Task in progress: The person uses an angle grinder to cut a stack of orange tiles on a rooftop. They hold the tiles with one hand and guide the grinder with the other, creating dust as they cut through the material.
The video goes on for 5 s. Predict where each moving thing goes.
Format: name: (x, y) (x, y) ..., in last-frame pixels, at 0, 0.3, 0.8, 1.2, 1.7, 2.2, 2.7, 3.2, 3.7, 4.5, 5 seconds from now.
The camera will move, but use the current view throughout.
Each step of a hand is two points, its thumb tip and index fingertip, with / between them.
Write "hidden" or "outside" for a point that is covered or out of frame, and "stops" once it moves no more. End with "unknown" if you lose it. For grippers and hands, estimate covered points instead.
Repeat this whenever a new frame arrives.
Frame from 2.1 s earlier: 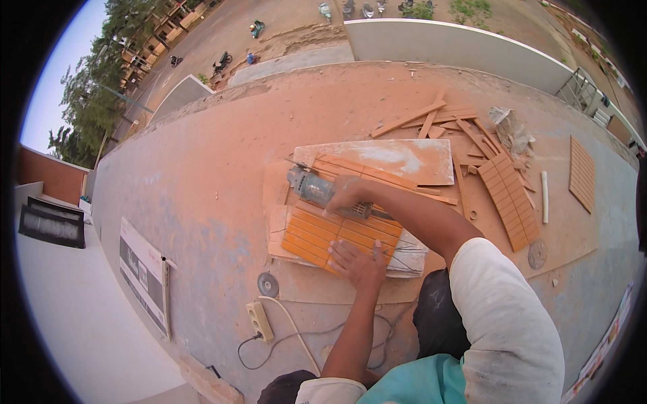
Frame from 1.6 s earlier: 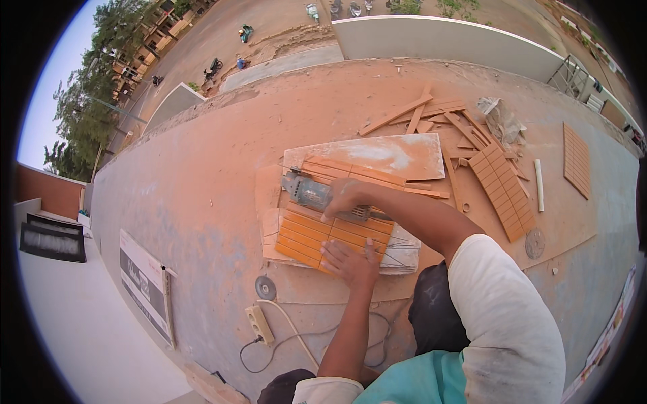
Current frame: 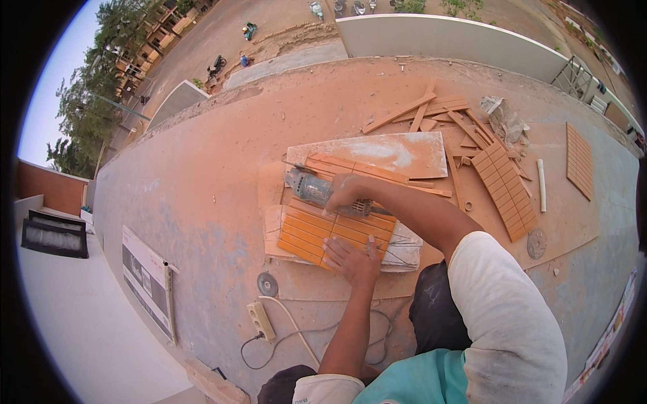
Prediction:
grey-green angle grinder: (323, 193) (326, 194) (332, 195) (333, 197) (337, 192) (333, 194) (338, 199) (340, 198) (339, 198) (349, 201) (349, 201)
right hand: (327, 216)/(342, 198) (332, 217)/(345, 198) (338, 220)/(353, 201) (339, 219)/(355, 200) (342, 216)/(353, 191) (340, 217)/(354, 197) (346, 223)/(360, 203) (346, 223)/(361, 204) (345, 222)/(362, 204) (358, 227)/(369, 204) (358, 227)/(369, 207)

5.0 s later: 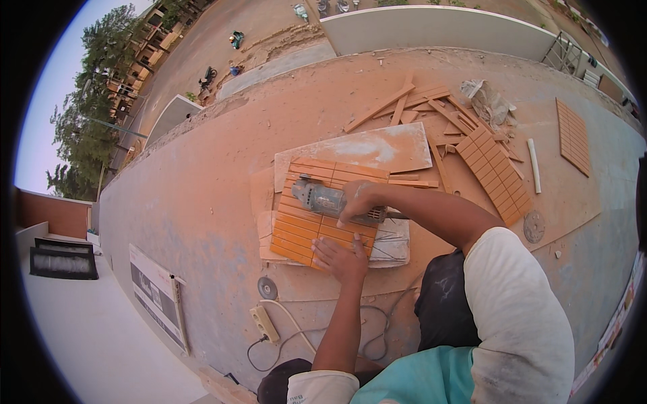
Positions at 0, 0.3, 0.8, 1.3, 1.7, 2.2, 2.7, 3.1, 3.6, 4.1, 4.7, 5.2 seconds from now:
grey-green angle grinder: (334, 201) (333, 201) (333, 201) (337, 202) (341, 203) (341, 203) (344, 204) (350, 205) (348, 206) (349, 205) (357, 207) (356, 208)
right hand: (343, 226)/(355, 205) (343, 226)/(356, 205) (341, 226)/(356, 205) (347, 226)/(359, 204) (352, 229)/(363, 203) (350, 228)/(364, 204) (353, 229)/(365, 203) (361, 231)/(370, 204) (357, 230)/(371, 210) (357, 230)/(370, 208) (367, 233)/(378, 209) (365, 232)/(377, 210)

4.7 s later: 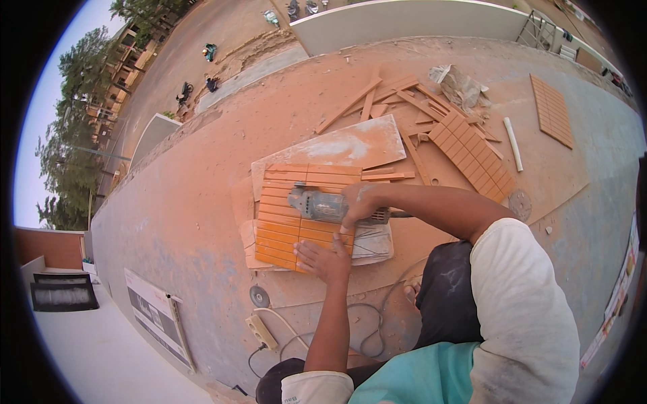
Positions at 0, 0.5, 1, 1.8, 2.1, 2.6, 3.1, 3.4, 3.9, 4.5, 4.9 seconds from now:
grey-green angle grinder: (334, 207) (333, 207) (333, 206) (340, 209) (340, 208) (342, 208) (345, 209) (347, 209) (349, 210) (354, 210) (355, 210)

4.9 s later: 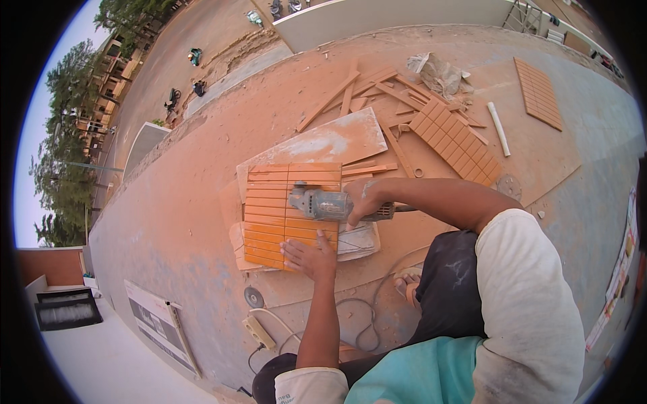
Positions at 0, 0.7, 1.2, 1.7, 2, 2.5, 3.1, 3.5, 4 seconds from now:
grey-green angle grinder: (338, 206) (344, 207) (345, 208) (348, 207) (350, 207) (351, 207) stops
right hand: (354, 229)/(355, 200) (360, 230)/(362, 200) (361, 231)/(362, 200) (364, 231)/(364, 201) (366, 231)/(366, 201) (367, 231)/(367, 200) (370, 230)/(368, 200) stops

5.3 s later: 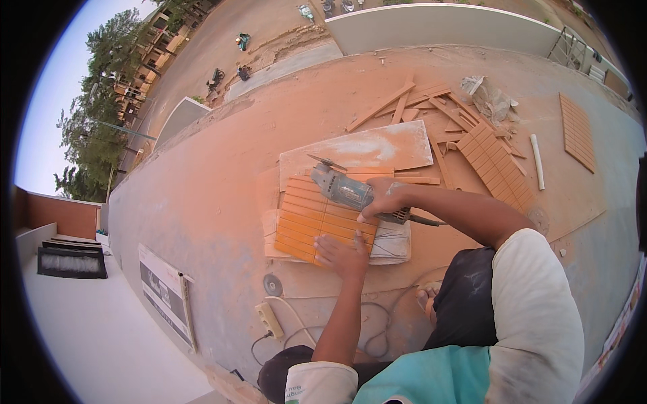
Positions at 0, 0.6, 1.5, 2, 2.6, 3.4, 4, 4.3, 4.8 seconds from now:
grey-green angle grinder: (356, 195) (308, 194) (309, 195) (315, 197) (330, 199) (356, 205) (374, 208) (382, 210) (392, 214)
right hand: (363, 221)/(371, 193) (315, 218)/(326, 199) (315, 218)/(328, 199) (321, 219)/(334, 200) (338, 223)/(351, 203) (365, 230)/(375, 202) (383, 234)/(393, 208) (391, 236)/(402, 211) (401, 240)/(410, 212)

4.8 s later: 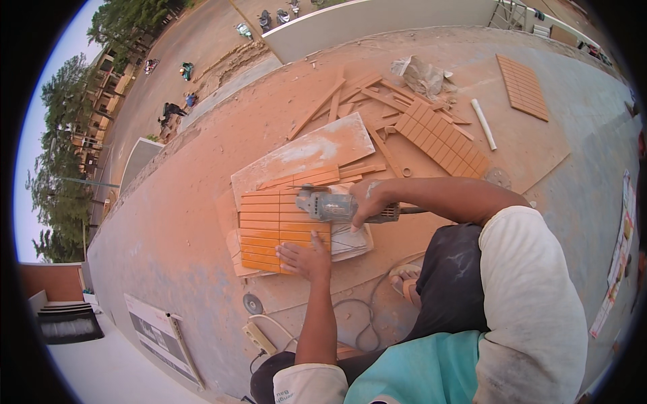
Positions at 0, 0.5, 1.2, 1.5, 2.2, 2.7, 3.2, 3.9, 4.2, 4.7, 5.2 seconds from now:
grey-green angle grinder: (344, 208) (347, 204) (327, 205) (319, 194) (374, 146) (367, 147) (363, 155) (361, 158) (359, 159) (328, 161) (328, 161)
right hand: (357, 231)/(363, 203) (362, 225)/(367, 200) (336, 226)/(336, 212) (334, 211)/(334, 194) (382, 166)/(400, 145) (387, 171)/(402, 147) (387, 176)/(397, 150) (390, 179)/(399, 142) (392, 177)/(393, 143) (292, 189)/(307, 180) (279, 207)/(293, 199)

